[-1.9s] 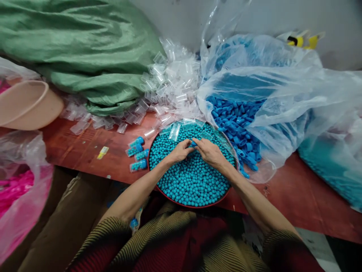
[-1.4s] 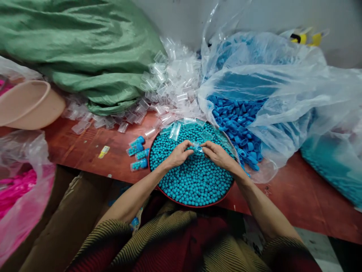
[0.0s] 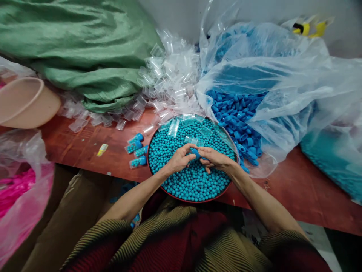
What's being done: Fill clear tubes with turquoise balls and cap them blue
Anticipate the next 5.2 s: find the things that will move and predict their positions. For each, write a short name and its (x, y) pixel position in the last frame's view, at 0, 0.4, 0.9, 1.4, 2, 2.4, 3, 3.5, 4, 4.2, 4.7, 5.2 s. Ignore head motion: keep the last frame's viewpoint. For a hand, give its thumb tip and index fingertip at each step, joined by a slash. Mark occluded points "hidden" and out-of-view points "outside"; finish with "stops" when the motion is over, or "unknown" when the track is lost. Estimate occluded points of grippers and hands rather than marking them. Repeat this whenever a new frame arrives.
clear tube of turquoise balls: (192, 154) (188, 151) (188, 150) (190, 155) (190, 156) (188, 156) hidden hidden (129, 151) stops
blue cap: (196, 153) (192, 151) (193, 151) (191, 153) (192, 154) (189, 153) hidden hidden (133, 149) stops
filled tube with blue cap: (134, 147) (134, 147) (134, 147) (134, 147) (134, 147) (134, 147) (134, 147) (129, 149) (119, 143) stops
filled tube with blue cap: (138, 162) (138, 162) (138, 162) (138, 162) (138, 162) (138, 162) (139, 161) (131, 163) (123, 164) stops
clear plastic tube: (192, 141) (192, 141) (192, 141) (192, 141) (192, 141) (192, 141) (192, 141) (191, 143) (185, 152) (186, 157) hidden hidden
left hand: (196, 156)/(198, 150) (192, 152)/(191, 146) (193, 155)/(192, 144) (194, 157)/(193, 150) (194, 159)/(193, 145) (194, 156)/(192, 152) (135, 149)/(131, 140) (145, 155)/(147, 147) (182, 156)/(181, 141) (189, 163)/(192, 157) (187, 161)/(191, 153) (185, 159)/(186, 155)
right hand: (196, 152)/(198, 155) (199, 151)/(199, 143) (189, 161)/(188, 145) (185, 170)/(188, 147) (193, 156)/(189, 150) (182, 169)/(187, 148) (197, 147)/(200, 137) (199, 144)/(197, 142) (191, 154)/(186, 153) (193, 163)/(186, 162) (193, 157)/(183, 149) (202, 138)/(201, 134)

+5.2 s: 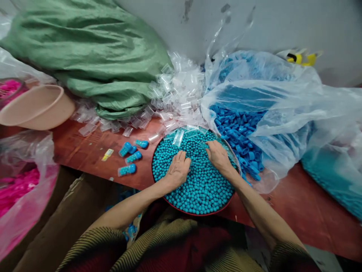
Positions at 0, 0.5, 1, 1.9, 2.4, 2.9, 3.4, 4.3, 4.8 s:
clear plastic tube: (208, 144) (194, 154) hidden hidden hidden hidden hidden hidden hidden
clear plastic tube: (193, 128) (193, 128) (192, 128) (194, 145) (196, 151) hidden hidden hidden hidden
clear plastic tube: hidden hidden hidden (207, 134) (207, 134) (204, 136) (197, 152) hidden hidden
left hand: (187, 168)/(188, 164) (193, 168)/(195, 157) (192, 168)/(193, 160) (190, 168)/(194, 158) (192, 170)/(197, 149) (192, 171)/(196, 154) (192, 172)/(197, 155) (193, 164)/(193, 142) (191, 171)/(188, 150)
right hand: (205, 148)/(204, 144) (197, 157)/(190, 157) (193, 137)/(191, 133) (197, 145)/(194, 143) (199, 149)/(193, 150) (203, 139)/(202, 138) (197, 153)/(197, 155) (186, 188)/(187, 188) (202, 152)/(195, 150)

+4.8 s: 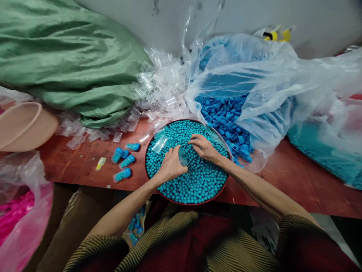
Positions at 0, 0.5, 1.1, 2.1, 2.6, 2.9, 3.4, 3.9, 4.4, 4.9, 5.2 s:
left hand: (185, 166)/(179, 146) (188, 166)/(181, 148) (196, 156)/(181, 139) (188, 162)/(184, 154) (187, 161)/(186, 155) (186, 161)/(186, 155) (186, 160)/(187, 156) (187, 161)/(186, 155) (185, 159)/(185, 155) stops
right hand: (193, 146)/(186, 145) (190, 130)/(187, 130) (190, 129)/(186, 133) (218, 123)/(220, 116) (213, 132)/(207, 130) (222, 124)/(218, 122) (215, 123)/(214, 121) (195, 140)/(198, 138) (200, 140)/(198, 132) (206, 131)/(202, 131) (196, 141)/(200, 140)

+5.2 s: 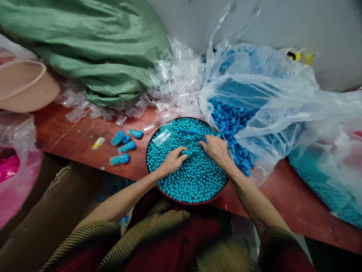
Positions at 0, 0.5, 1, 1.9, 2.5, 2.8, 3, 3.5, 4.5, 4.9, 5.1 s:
clear tube of turquoise balls: (187, 153) (186, 154) (187, 158) (186, 161) (187, 160) (188, 162) (186, 163) (170, 156) (142, 143) stops
blue cap: hidden (192, 148) (190, 156) (189, 158) (188, 156) (190, 158) (186, 159) (169, 153) (137, 140) stops
blue cap: hidden hidden hidden hidden hidden hidden hidden hidden (209, 137) (197, 153) (198, 155)
left hand: (186, 156)/(189, 151) (187, 157)/(189, 154) (190, 160)/(192, 152) (191, 161)/(192, 153) (189, 163)/(190, 149) (191, 161)/(193, 154) (187, 163)/(189, 156) (146, 153)/(144, 144) (187, 155)/(188, 154) stops
right hand: (201, 141)/(205, 142) (196, 153)/(193, 147) (196, 157)/(191, 155) (197, 165)/(193, 161) (180, 177)/(190, 149) (181, 172)/(191, 151) (175, 174)/(187, 153) (199, 155)/(199, 149) (210, 140)/(210, 140) (200, 148)/(200, 147) (204, 157)/(202, 154)

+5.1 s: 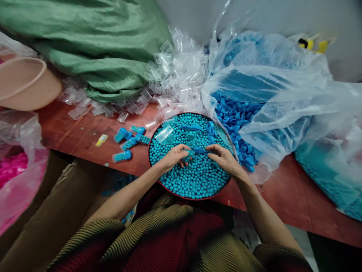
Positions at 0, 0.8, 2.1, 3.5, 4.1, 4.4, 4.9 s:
clear tube of turquoise balls: (188, 156) (187, 156) (190, 158) (180, 154) (190, 159) stops
blue cap: (200, 151) (200, 144) (195, 157) (192, 161) (198, 157) (198, 154) (195, 154)
left hand: (191, 153)/(190, 151) (192, 156)/(191, 151) (193, 160)/(197, 151) (182, 148)/(181, 144) (194, 158)/(194, 155) (195, 157)/(194, 154) (196, 158)/(196, 150)
right hand: (206, 153)/(204, 150) (202, 152)/(200, 143) (196, 156)/(201, 160) (191, 167)/(190, 158) (197, 153)/(193, 151) (198, 153)/(196, 148) (198, 154)/(193, 151)

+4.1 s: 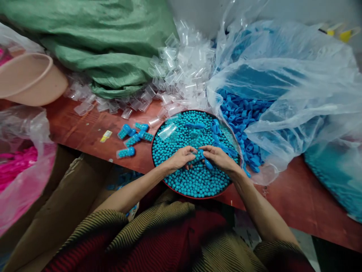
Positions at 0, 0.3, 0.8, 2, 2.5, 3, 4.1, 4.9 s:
blue cap: (202, 156) (202, 152) (199, 152) (197, 155) (197, 149) (196, 153) (189, 152) (188, 155)
left hand: (197, 157)/(198, 154) (199, 155)/(197, 152) (199, 156)/(200, 148) (202, 164)/(204, 155) (203, 157)/(203, 143) (197, 157)/(199, 148) (192, 156)/(191, 148) (194, 160)/(192, 152)
right hand: (200, 152)/(196, 149) (202, 151)/(200, 146) (202, 153)/(197, 149) (203, 156)/(194, 150) (203, 156)/(195, 145) (197, 159)/(193, 147) (184, 173)/(191, 143) (182, 171)/(189, 149)

